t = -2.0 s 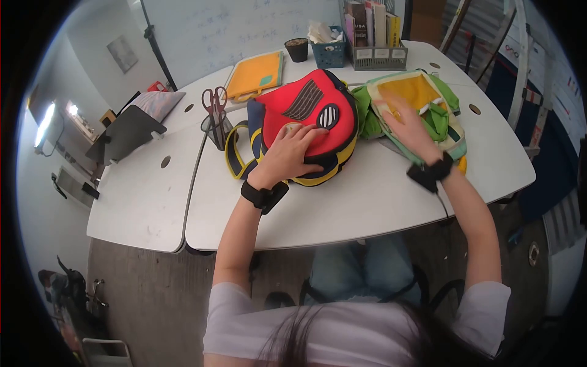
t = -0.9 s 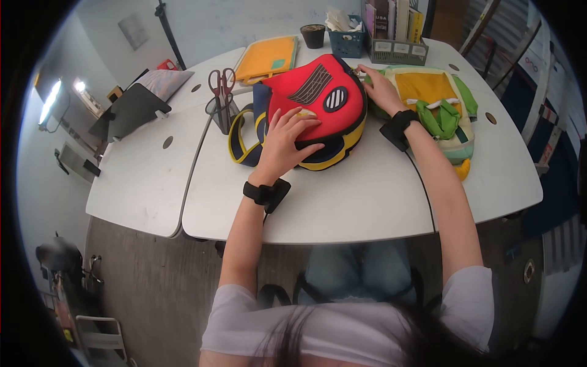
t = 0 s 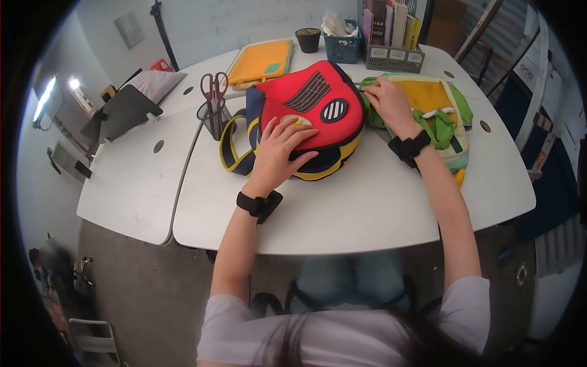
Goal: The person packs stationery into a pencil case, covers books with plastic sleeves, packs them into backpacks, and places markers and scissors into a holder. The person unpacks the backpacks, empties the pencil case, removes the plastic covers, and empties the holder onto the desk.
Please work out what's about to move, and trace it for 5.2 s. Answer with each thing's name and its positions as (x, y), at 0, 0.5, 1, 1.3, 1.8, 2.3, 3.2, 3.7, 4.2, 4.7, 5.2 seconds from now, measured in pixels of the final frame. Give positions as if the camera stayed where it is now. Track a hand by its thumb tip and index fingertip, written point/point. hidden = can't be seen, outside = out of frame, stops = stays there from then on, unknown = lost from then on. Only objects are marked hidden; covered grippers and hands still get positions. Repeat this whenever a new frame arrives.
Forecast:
red, navy and yellow backpack: (307, 116) (305, 116) (297, 119) (302, 118) (310, 115) (307, 127) (295, 133) (286, 134) (293, 130) (298, 128) (306, 123)
left hand: (312, 153)/(315, 131) (317, 159)/(325, 130) (315, 152)/(316, 128) (271, 125)/(274, 105) (262, 88)/(246, 76) (292, 93)/(294, 76) (279, 73)/(285, 57) (281, 75)/(288, 61) (277, 74)/(283, 59) (276, 71)/(278, 57) (262, 63)/(256, 51)
right hand: (367, 94)/(366, 92) (334, 166)/(340, 168) (339, 141)/(335, 130) (356, 124)/(346, 116) (357, 112)/(350, 102) (352, 104)/(361, 96) (293, 87)/(287, 73) (284, 86)/(282, 66) (298, 103)/(292, 87) (289, 111)/(284, 100) (387, 116)/(388, 104)

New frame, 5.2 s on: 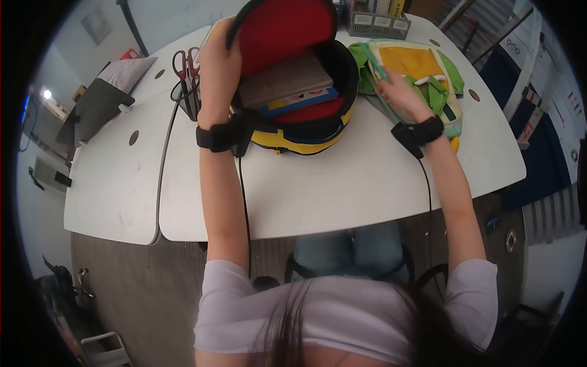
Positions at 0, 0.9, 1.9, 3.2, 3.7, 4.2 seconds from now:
red, navy and yellow backpack: (295, 92) (291, 101) (291, 103) (287, 95) stops
green pencil and pen bunch: (376, 64) (375, 67) (355, 108) stops
stack of worn booklets with blue folder: (286, 84) (286, 84) (276, 110) (274, 81) (281, 79) (379, 43)
left hand: (242, 28)/(235, 17) (238, 26)/(234, 15) (266, 56)/(271, 42) (233, 57)/(239, 48) (241, 57)/(245, 48) (233, 53)/(230, 50)
right hand: (380, 82)/(379, 70) (373, 83)/(374, 69) (292, 114)/(269, 89) (293, 78)/(277, 75) (320, 81)/(309, 67) (421, 62)/(418, 53)

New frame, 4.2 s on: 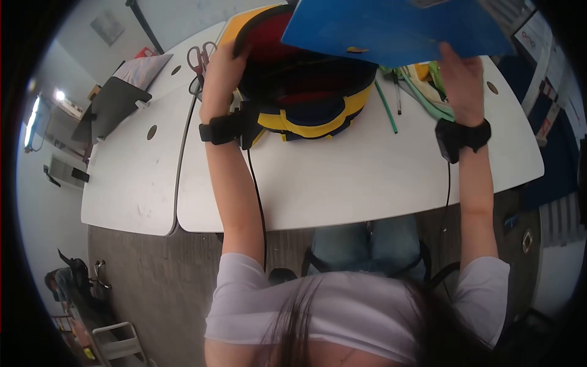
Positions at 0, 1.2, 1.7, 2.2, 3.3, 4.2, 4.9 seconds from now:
red, navy and yellow backpack: (305, 84) (303, 82) (302, 84) (305, 80) (318, 82) (303, 76) (299, 68)
stack of worn booklets with blue folder: (394, 29) (381, 153) (381, 153) (381, 153) (381, 153) (390, 149) (380, 147)
left hand: (248, 44)/(246, 41) (247, 20)/(241, 21) (263, 30)/(256, 24) (267, 35)/(262, 27) (287, 71)/(292, 46) (329, 109)/(354, 65) (319, 80)/(338, 54)
right hand: (438, 48)/(435, 39) (401, 129)/(386, 114) (292, 56)/(284, 53) (307, 64)/(299, 57) (407, 71)/(412, 73) (419, 114)/(429, 108) (397, 111)/(396, 102)

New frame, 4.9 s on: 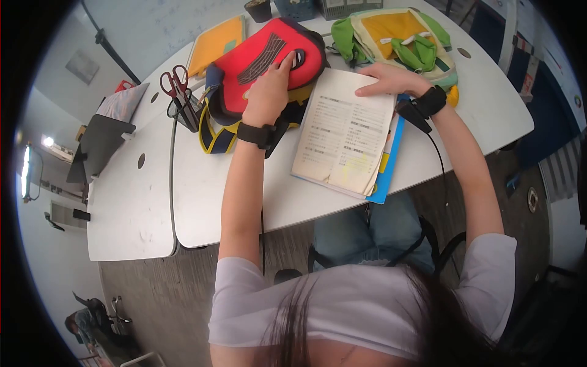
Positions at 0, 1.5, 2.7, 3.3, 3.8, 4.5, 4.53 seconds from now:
stack of worn booklets with blue folder: (349, 134) (350, 149) stops
left hand: (279, 82)/(292, 54) (347, 81)/(358, 54) (416, 85)/(415, 80) (416, 83)/(417, 78) (424, 79)/(419, 72) (375, 59)/(372, 55) (373, 58)/(369, 55)
right hand: (359, 95)/(359, 87) (452, 50)/(449, 45) (445, 56)/(445, 55) (453, 75)/(452, 74) (434, 72)/(430, 68) (448, 63)/(447, 60) (449, 60)/(448, 57)

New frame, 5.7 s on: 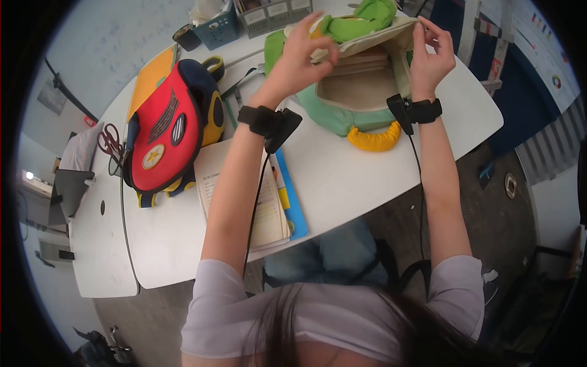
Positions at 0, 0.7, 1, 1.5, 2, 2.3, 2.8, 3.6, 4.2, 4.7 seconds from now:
green and yellow backpack: (353, 72) (334, 73) (331, 77) (325, 73) (333, 68) (337, 69) (345, 72) (332, 82) (340, 71) (344, 72)
book stack with orange and blue cover: (360, 62) (360, 62) (360, 62) (360, 62) (326, 54) (338, 68) (343, 75) (400, 80) (327, 171) (324, 164)
left hand: (322, 60)/(326, 51) (297, 34)/(297, 3) (298, 46)/(309, 22) (298, 49)/(306, 26) (294, 53)/(304, 33) (297, 54)/(306, 34) (315, 66)/(325, 50) (312, 42)/(308, 50) (316, 30)/(315, 23) (327, 44)/(313, 22)
right hand: (418, 26)/(420, 19) (353, 61)/(348, 50) (328, 69)/(315, 55) (297, 54)/(292, 38) (345, 51)/(333, 35) (375, 76)/(360, 59) (359, 79)/(353, 70) (458, 133)/(464, 101) (368, 206)/(340, 197) (358, 219)/(332, 186)

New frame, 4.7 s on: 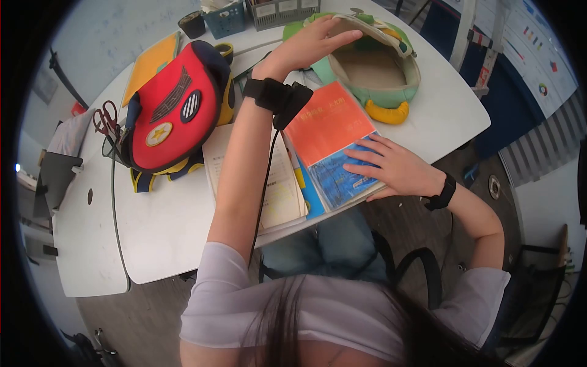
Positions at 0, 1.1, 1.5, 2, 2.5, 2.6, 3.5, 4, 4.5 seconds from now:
green and yellow backpack: (369, 62) (346, 48) (365, 58) stops
translucent teal pencil case: hidden hidden hidden (391, 62) (363, 92) (331, 95) (314, 79) (292, 87) (293, 120)
left hand: (357, 37)/(339, 18) (356, 43)/(337, 26) (352, 63)/(333, 46) (350, 77)/(334, 56) (304, 47)/(302, 37) (308, 75)/(307, 52) (286, 96)/(265, 54) (277, 132)/(265, 78) (272, 147)/(288, 97)
right hand: (371, 198)/(350, 165) (357, 58)/(352, 34) (384, 60)/(387, 45) (387, 68)/(398, 50) (399, 104)/(390, 68) (369, 103)/(354, 68) (315, 69)/(307, 75) (309, 104)/(304, 111) (314, 128)/(297, 105)

